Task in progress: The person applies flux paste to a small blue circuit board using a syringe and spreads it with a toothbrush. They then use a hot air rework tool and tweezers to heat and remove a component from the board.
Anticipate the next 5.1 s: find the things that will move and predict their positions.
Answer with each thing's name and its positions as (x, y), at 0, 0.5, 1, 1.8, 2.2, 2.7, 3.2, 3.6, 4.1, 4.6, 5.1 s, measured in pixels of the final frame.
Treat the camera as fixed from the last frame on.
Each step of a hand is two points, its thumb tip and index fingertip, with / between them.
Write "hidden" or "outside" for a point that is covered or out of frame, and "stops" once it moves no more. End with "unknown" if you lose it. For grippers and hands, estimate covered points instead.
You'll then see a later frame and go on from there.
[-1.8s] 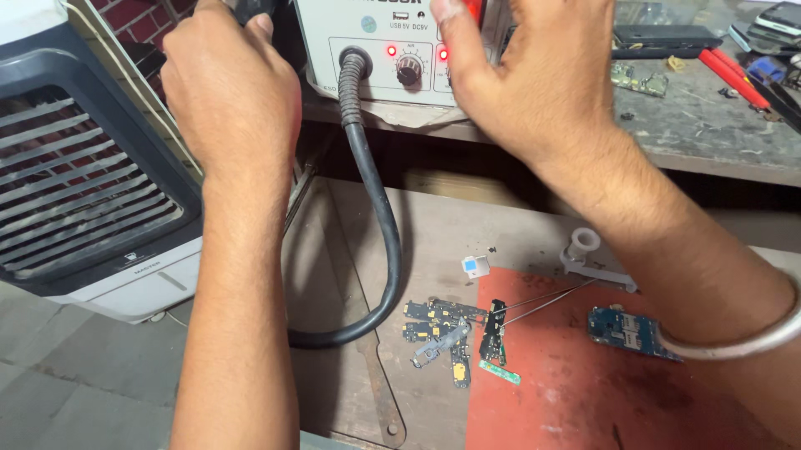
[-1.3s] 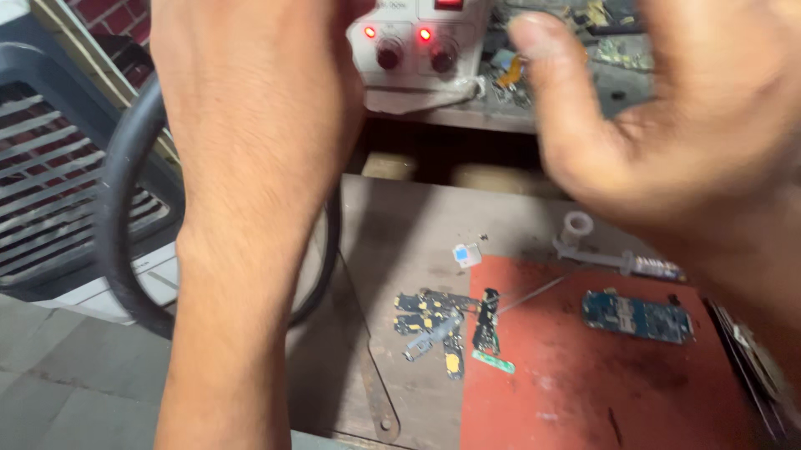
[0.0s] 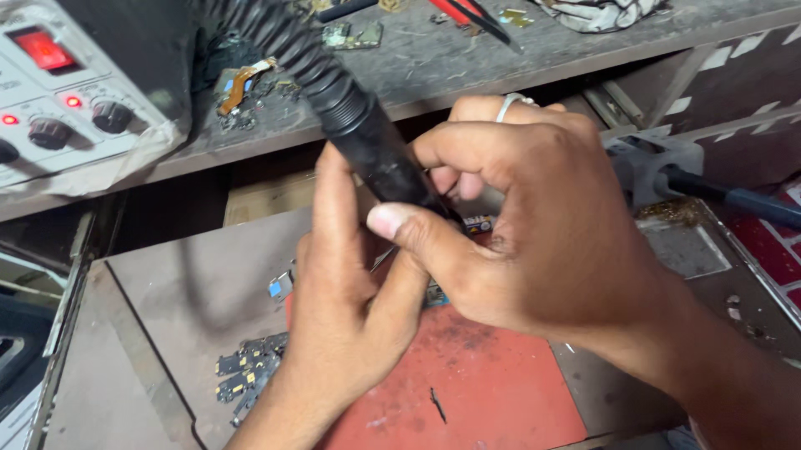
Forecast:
black hot air rework wand: (386, 160) (404, 198) (465, 174) (498, 180) (508, 189) (500, 188) (499, 187) (497, 188) (497, 190) (498, 191) (490, 188)
metal tweezers: (590, 311) (590, 311) (590, 311) (675, 249) (725, 256) (724, 292) (700, 318) (696, 317) (694, 318) (691, 318) (687, 315)
left hand: (431, 231)/(360, 118) (456, 233)/(402, 155) (520, 214)/(454, 118) (553, 225)/(488, 126) (562, 233)/(499, 134) (556, 228)/(494, 133) (553, 229)/(490, 133) (553, 231)/(490, 137) (550, 232)/(487, 139) (553, 232)/(490, 139) (543, 229)/(483, 136)
right hand: (394, 223)/(407, 178) (632, 228)/(635, 198) (634, 279)/(624, 262) (684, 291)/(698, 292) (708, 287)/(735, 227) (686, 303)/(702, 283) (666, 325)/(689, 324) (660, 328)/(672, 315) (658, 329)/(669, 317) (659, 327)/(671, 318) (648, 324)/(657, 310)

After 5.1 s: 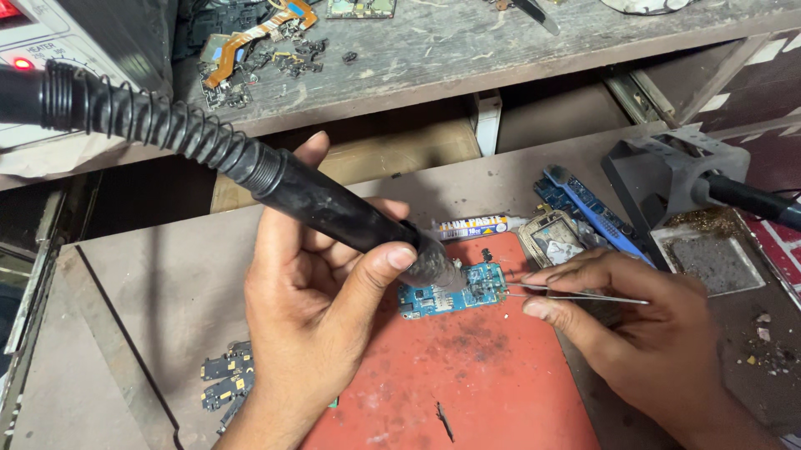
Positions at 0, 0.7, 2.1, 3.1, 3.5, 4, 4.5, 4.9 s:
metal tweezers: (576, 295) (572, 296) (572, 292) (570, 290) (572, 288) (570, 288) (559, 291) (554, 294)
left hand: (400, 247)/(317, 145) (401, 250)/(317, 148) (401, 250)/(316, 149) (396, 243)/(305, 153) (402, 247)/(313, 155) (400, 247)/(308, 153) (400, 248)/(308, 154) (393, 244)/(299, 150)
right hand: (544, 307)/(551, 292) (535, 306)/(546, 286) (537, 294)/(546, 286) (538, 293)/(549, 287) (536, 293)/(546, 283) (537, 290)/(549, 282) (531, 297)/(540, 284) (523, 299)/(537, 287)

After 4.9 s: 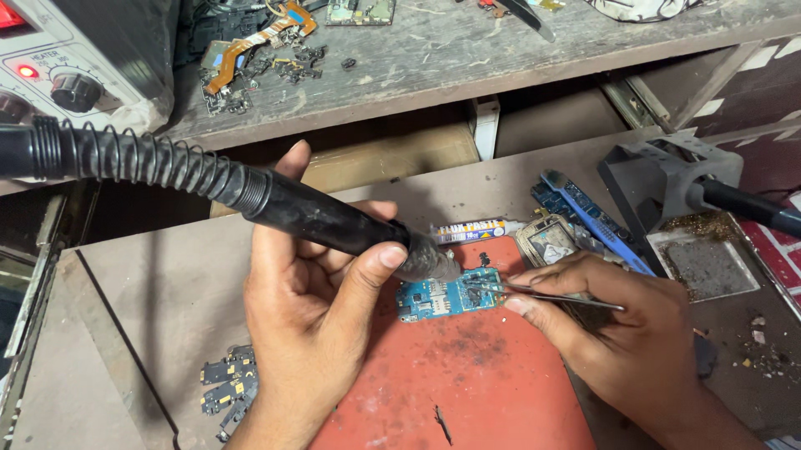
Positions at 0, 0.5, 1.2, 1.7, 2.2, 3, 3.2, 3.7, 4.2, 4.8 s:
black hot air rework wand: (323, 219) (324, 217) (338, 223) (344, 225) (336, 223) (325, 219) (340, 225) stops
metal tweezers: (551, 296) (554, 293) (581, 280) (571, 274) (570, 274) (572, 272) (572, 271) (578, 266) (584, 260) (588, 259)
left hand: (390, 247)/(297, 155) (389, 247)/(295, 155) (402, 256)/(306, 157) (406, 260)/(313, 159) (402, 255)/(303, 157) (395, 251)/(292, 154) (406, 259)/(306, 159) stops
right hand: (521, 301)/(534, 289) (518, 296)/(533, 282) (555, 297)/(603, 249) (555, 293)/(599, 255) (551, 294)/(592, 265) (554, 292)/(599, 260) (554, 290)/(600, 259) (565, 283)/(608, 253) (573, 277)/(617, 247) (577, 275)/(624, 249)

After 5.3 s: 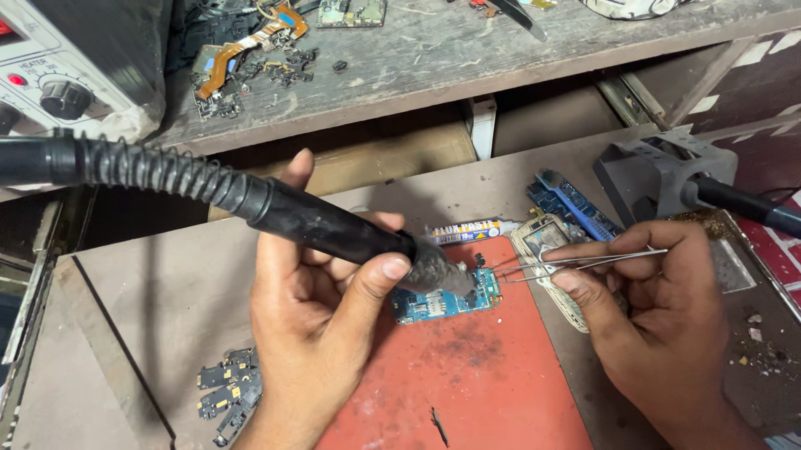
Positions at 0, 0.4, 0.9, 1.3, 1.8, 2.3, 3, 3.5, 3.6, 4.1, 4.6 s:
black hot air rework wand: (328, 228) (336, 229) (331, 227) (328, 228) (322, 228) (311, 226) (314, 230) (320, 228) (323, 227) (327, 229) (328, 233)
metal tweezers: (583, 261) (583, 261) (585, 260) (576, 269) (541, 299) stops
flux paste syringe: (451, 233) (451, 233) (451, 233) (451, 233) (451, 233) (452, 236) (495, 160) (628, 170) (618, 183) (586, 215) (571, 231)
left hand: (395, 259)/(301, 162) (403, 260)/(307, 164) (398, 260)/(297, 161) (395, 256)/(289, 158) (392, 257)/(282, 160) (385, 250)/(266, 155) (386, 257)/(273, 158) (390, 255)/(282, 159) (392, 256)/(286, 161) (392, 258)/(291, 164) (393, 262)/(294, 167)
right hand: (576, 274)/(620, 249) (573, 276)/(619, 250) (574, 274)/(620, 248) (571, 281)/(595, 271) (549, 317)/(577, 318) (510, 256)/(505, 242) (531, 194)/(508, 115) (600, 211)/(756, 94) (595, 223)/(757, 95) (564, 253)/(704, 129) (561, 261)/(684, 163)

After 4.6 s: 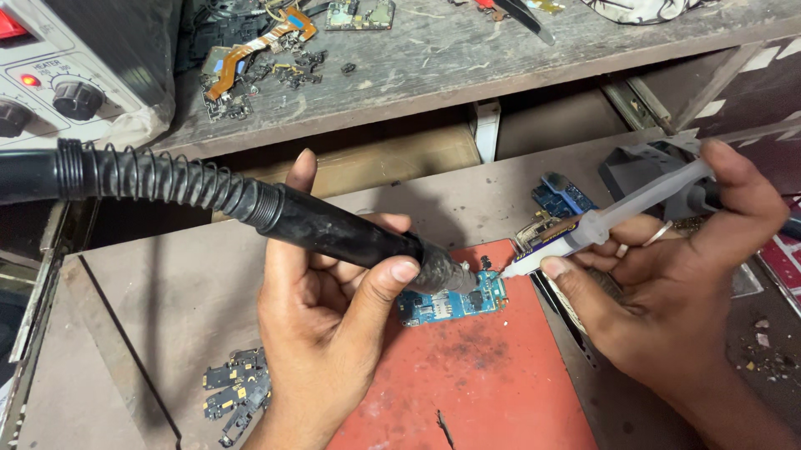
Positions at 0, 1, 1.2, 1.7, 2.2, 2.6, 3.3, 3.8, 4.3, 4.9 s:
metal tweezers: (559, 309) (559, 309) (559, 309) (559, 309) (559, 309) (559, 309) (559, 309) (559, 309) (543, 279) (613, 218)
flux paste syringe: (583, 234) (583, 234) (584, 236) (584, 238) (591, 191) (478, 186) (466, 225) stops
right hand: (569, 264)/(698, 166) (570, 264)/(697, 174) (568, 262)/(697, 176) (566, 264)/(704, 176) (577, 231)/(584, 175) (515, 214)/(475, 172) (565, 241)/(574, 227) (572, 323)/(594, 315) (554, 287)/(572, 288) (606, 240)/(563, 209)

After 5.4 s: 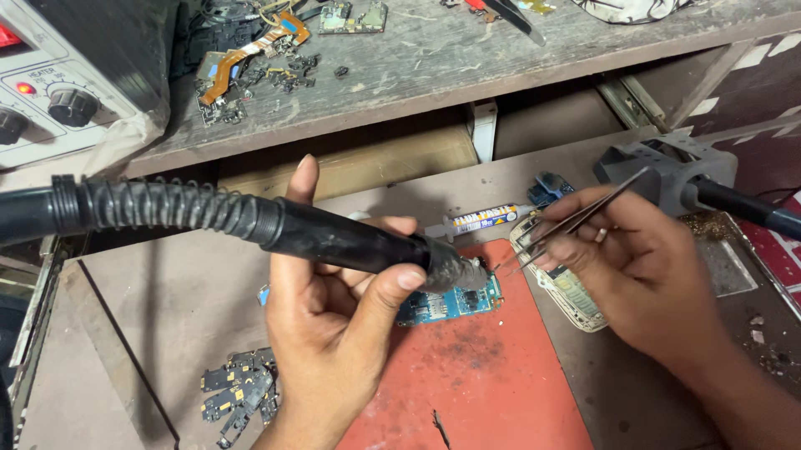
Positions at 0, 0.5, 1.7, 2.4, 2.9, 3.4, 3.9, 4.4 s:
black hot air rework wand: (343, 243) (330, 236) (324, 234) (320, 231) (320, 232) (321, 231) (322, 233) (328, 237)
metal tweezers: (576, 220) (563, 238) (556, 248) stops
left hand: (410, 268)/(301, 171) (402, 264)/(282, 168) (393, 263)/(282, 171) (388, 260)/(273, 170) (386, 260)/(278, 171) (384, 263)/(281, 169) (383, 262)/(286, 169) (390, 267)/(294, 171)
right hand: (560, 244)/(552, 218) (549, 266)/(550, 243) (551, 269)/(553, 241) (550, 271)/(552, 242) (552, 270)/(554, 242) (555, 266)/(556, 242) stops

